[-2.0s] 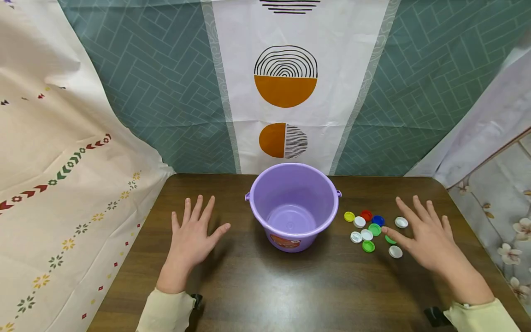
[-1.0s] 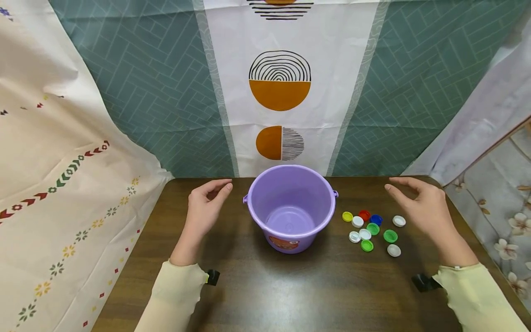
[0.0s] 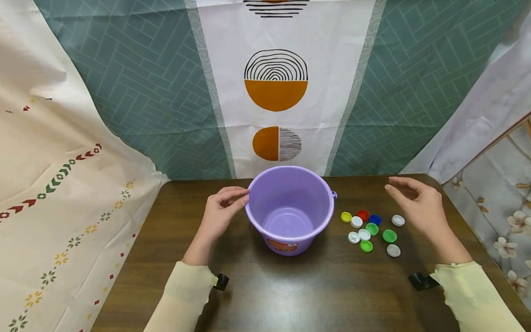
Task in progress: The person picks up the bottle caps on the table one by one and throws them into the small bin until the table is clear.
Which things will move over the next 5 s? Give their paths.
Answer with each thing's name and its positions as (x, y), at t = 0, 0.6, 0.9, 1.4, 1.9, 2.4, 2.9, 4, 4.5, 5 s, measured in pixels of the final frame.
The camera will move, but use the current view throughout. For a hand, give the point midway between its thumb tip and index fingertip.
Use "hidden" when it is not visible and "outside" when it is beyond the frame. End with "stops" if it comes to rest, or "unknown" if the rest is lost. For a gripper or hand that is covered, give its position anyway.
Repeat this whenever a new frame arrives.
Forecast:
right hand: (387, 184) (398, 186) (406, 190) (411, 202) (404, 213) (400, 220) (398, 222) (395, 224) (397, 224) (400, 219)

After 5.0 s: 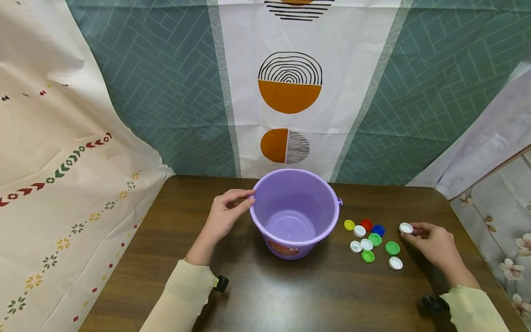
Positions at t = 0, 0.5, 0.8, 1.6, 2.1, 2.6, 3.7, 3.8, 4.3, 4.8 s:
white bottle cap: (406, 228) (405, 220) (401, 214) (383, 192) (368, 183) (342, 181) (298, 190) (295, 190) (291, 190) (289, 190)
right hand: (405, 230) (405, 224) (400, 216) (382, 196) (367, 187) (340, 184) (296, 195) (293, 195) (289, 195) (287, 195)

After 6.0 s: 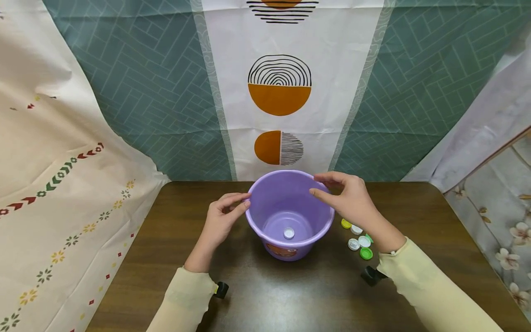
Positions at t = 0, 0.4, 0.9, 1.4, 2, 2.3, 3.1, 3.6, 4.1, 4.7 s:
green bottle cap: (390, 244) (390, 244) (390, 244) (390, 244) (390, 244) (390, 244) (390, 245) (390, 243) (393, 237) (387, 219)
right hand: (311, 186) (348, 182) (384, 197) (403, 222) (399, 239) (395, 244) (386, 244) (385, 243) (389, 238) (384, 221)

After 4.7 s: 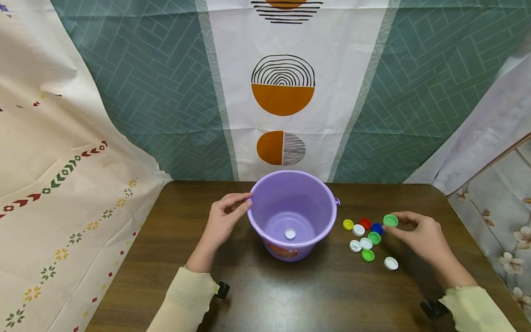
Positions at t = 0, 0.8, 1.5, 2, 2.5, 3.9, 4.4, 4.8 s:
green bottle cap: (390, 220) (365, 196) (339, 184) (322, 181) (302, 182) (291, 208) (296, 222) (296, 222)
right hand: (386, 223) (361, 198) (334, 187) (317, 184) (296, 185) (287, 190) (295, 186) (318, 177)

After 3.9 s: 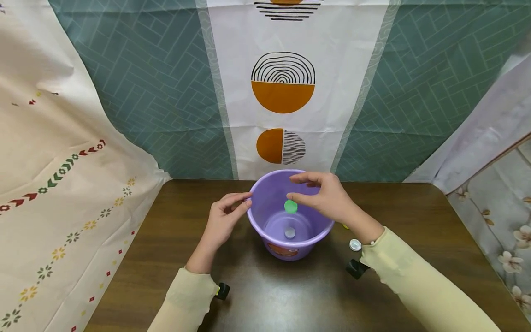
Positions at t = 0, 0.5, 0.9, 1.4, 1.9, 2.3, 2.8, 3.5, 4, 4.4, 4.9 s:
green bottle cap: (291, 207) (296, 221) stops
right hand: (287, 189) (296, 185) (318, 176) (358, 175) (384, 194) (391, 207) (388, 223) (380, 230) stops

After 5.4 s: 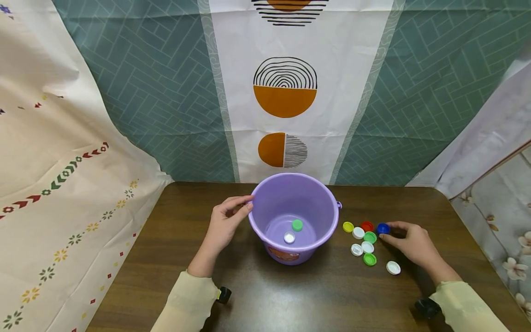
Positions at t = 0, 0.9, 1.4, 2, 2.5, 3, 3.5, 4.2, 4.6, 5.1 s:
blue bottle cap: (383, 229) (381, 208) (369, 196) (356, 187) (341, 181) (325, 178) (311, 177) (294, 181) (290, 185) (286, 186)
right hand: (382, 231) (379, 212) (368, 200) (355, 191) (340, 184) (323, 182) (308, 181) (292, 185) (288, 189) (284, 191)

